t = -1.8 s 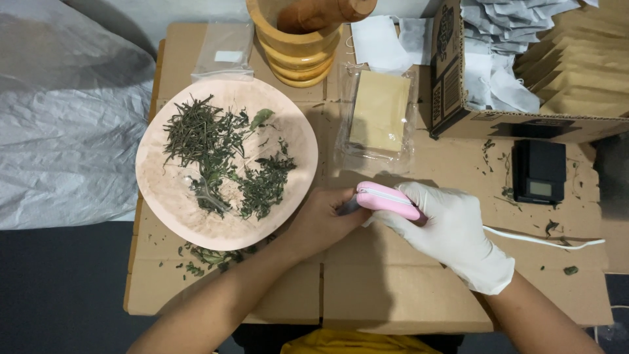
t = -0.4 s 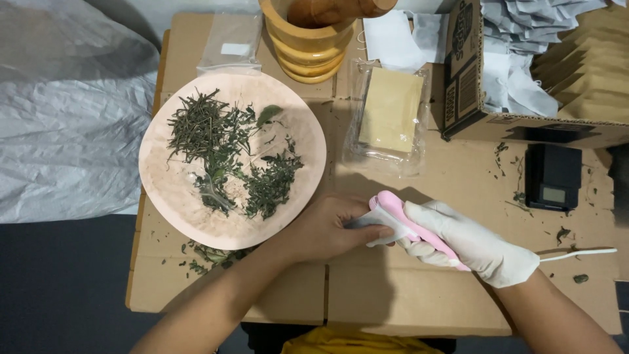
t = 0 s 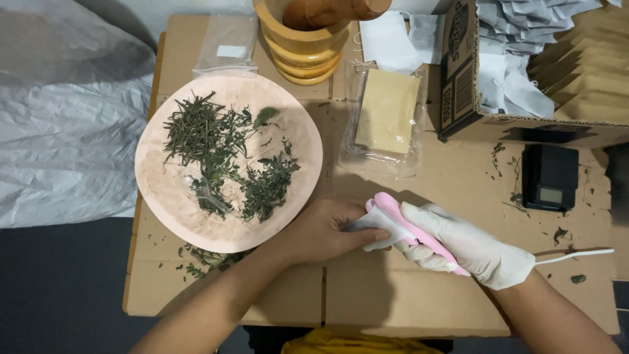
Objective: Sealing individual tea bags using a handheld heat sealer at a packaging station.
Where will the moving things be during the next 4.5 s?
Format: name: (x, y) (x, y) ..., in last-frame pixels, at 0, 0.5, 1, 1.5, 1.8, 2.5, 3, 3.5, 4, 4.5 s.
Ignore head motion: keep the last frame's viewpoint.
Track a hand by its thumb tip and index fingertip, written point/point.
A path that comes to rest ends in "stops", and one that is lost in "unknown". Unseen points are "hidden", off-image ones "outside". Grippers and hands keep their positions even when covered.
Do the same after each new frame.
pink handheld heat sealer: (411, 228) (410, 236) (411, 242) (413, 200) (406, 203) (410, 197) (401, 192) (398, 183) (436, 160) (433, 152)
white filled tea bag: (378, 227) (378, 234) (384, 244) (385, 217) (379, 220) (373, 208) (378, 208) (377, 206) stops
left hand: (384, 234)/(373, 242) (389, 240)/(375, 249) (391, 255)/(375, 266) (389, 234)/(378, 243) (389, 220)/(372, 238) (393, 210)/(379, 229) (391, 212)/(382, 227) (393, 209)/(384, 221) (374, 206)/(380, 219) (373, 207)/(366, 221)
right hand: (400, 204)/(408, 247) (403, 206)/(419, 261) (411, 213)/(416, 262) (413, 203)/(417, 227) (401, 216)/(405, 209) (401, 210)/(403, 203) (397, 197)/(409, 218) (399, 198)/(401, 214) (436, 163)/(431, 196) (419, 161)/(419, 189)

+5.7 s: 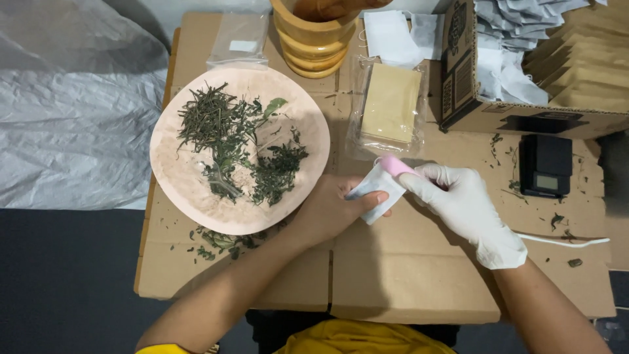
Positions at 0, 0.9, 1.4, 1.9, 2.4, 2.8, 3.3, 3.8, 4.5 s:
pink handheld heat sealer: (398, 169) (416, 180) (437, 172) (427, 185) (439, 184) (446, 167) stops
white filled tea bag: (376, 191) (379, 187) (376, 184) (379, 188) (394, 224) (391, 220) stops
kraft paper pouch: (391, 102) (391, 102) (391, 102) (391, 102) (391, 102) (391, 102) (388, 100) (393, 104) (393, 186)
left hand: (388, 194)/(383, 205) (377, 175)/(368, 170) (362, 174)/(362, 167) (369, 176)/(369, 169) (396, 210)/(395, 206) (397, 205)/(392, 205) (407, 204)/(408, 203) (405, 209)/(399, 176) (396, 187)/(385, 184)
right hand: (397, 183)/(402, 195) (395, 190)/(411, 196) (420, 193)/(424, 170) (405, 203)/(410, 188) (419, 206)/(436, 169) (397, 156)/(397, 150) (378, 146)/(390, 115) (394, 135)/(399, 135) (405, 184)/(404, 162)

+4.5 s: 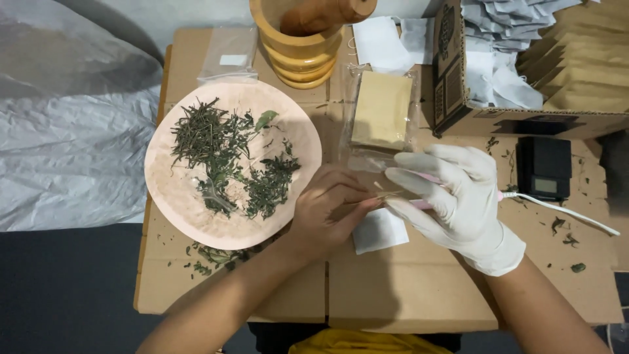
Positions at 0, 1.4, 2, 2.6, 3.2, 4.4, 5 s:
kraft paper pouch: (381, 198) (366, 189) (366, 190) (367, 190) (368, 193) (360, 226) (361, 222)
left hand: (383, 200)/(373, 197) (377, 191)/(372, 182) (373, 195)/(355, 191) (369, 192)/(366, 185) (368, 193)/(368, 189) (375, 229)/(387, 207) (355, 221)/(387, 193)
right hand: (393, 197)/(390, 175) (380, 190)/(382, 184) (375, 193)/(383, 171) (378, 192)/(382, 168) (373, 195)/(379, 185) (348, 256)/(381, 230) (353, 245)/(387, 234)

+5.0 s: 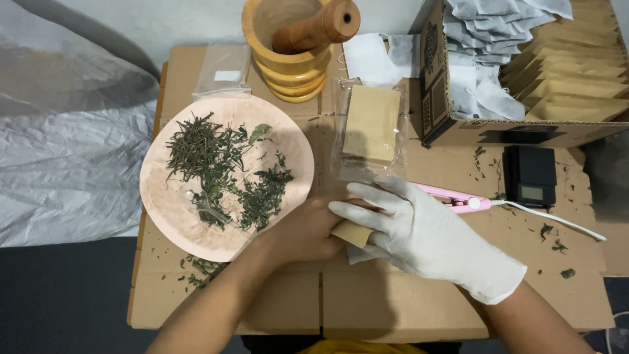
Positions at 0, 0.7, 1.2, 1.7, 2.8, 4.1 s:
white filled tea bag: (359, 255) (359, 255) (359, 255) (359, 255) (382, 200) (368, 222)
kraft paper pouch: (353, 232) (360, 247) (358, 228) (353, 218) (328, 200) (354, 225)
left hand: (347, 231)/(378, 204) (354, 242)/(367, 225) (357, 230)/(370, 198) (353, 217)/(361, 189) (355, 216)/(361, 201) (377, 238)/(387, 225)
right hand: (346, 256)/(379, 244) (351, 282)/(333, 205) (346, 262)/(355, 211) (357, 256)/(381, 223) (405, 178)/(397, 192) (428, 228)/(401, 211)

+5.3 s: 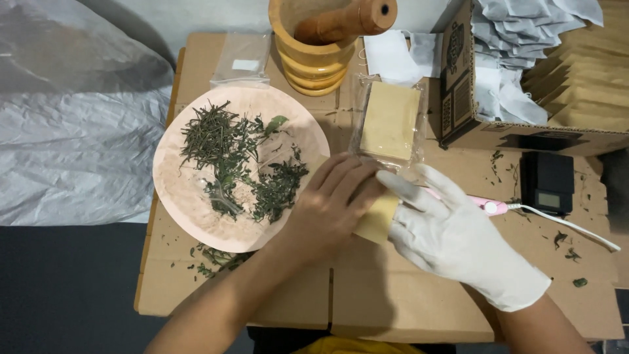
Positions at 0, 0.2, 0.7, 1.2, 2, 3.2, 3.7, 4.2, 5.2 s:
kraft paper pouch: (376, 216) (377, 218) (379, 219) (369, 214) (378, 222) (386, 244) (382, 263) (388, 238) (389, 244)
left hand: (376, 193)/(385, 180) (366, 199)/(387, 191) (363, 205)/(386, 197) (372, 219)/(385, 185) (377, 211)/(368, 218) (379, 206)/(379, 191) (372, 210)/(380, 199) (374, 198)/(380, 193) (371, 208)/(379, 192)
right hand: (393, 233)/(396, 231) (392, 224)/(416, 242) (393, 226)/(418, 241) (393, 225)/(401, 221) (414, 212)/(411, 210) (400, 211)/(400, 190) (411, 228)/(399, 204) (412, 212)/(395, 196) (409, 211)/(399, 189)

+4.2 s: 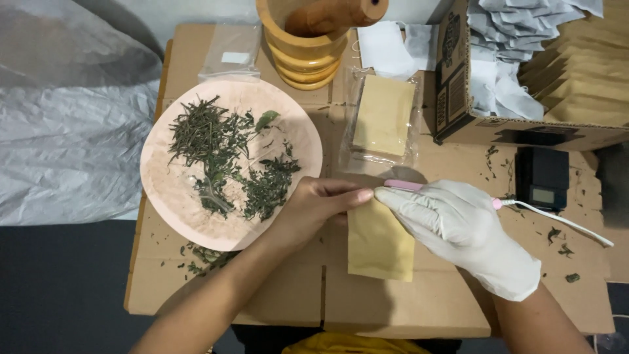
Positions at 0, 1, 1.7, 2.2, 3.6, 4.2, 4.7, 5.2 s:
left hand: (366, 196)/(373, 190) (363, 206)/(371, 189) (360, 201)/(369, 192) (364, 197)/(371, 168) (363, 196)/(370, 180) (370, 199)/(370, 189) (371, 200)/(371, 193) (366, 201)/(369, 196)
right hand: (404, 210)/(387, 194) (401, 209)/(392, 186) (410, 221)/(390, 206) (403, 212)/(387, 189) (393, 191)/(393, 195) (385, 197)/(387, 201) (376, 204)/(377, 193) (380, 207)/(379, 193)

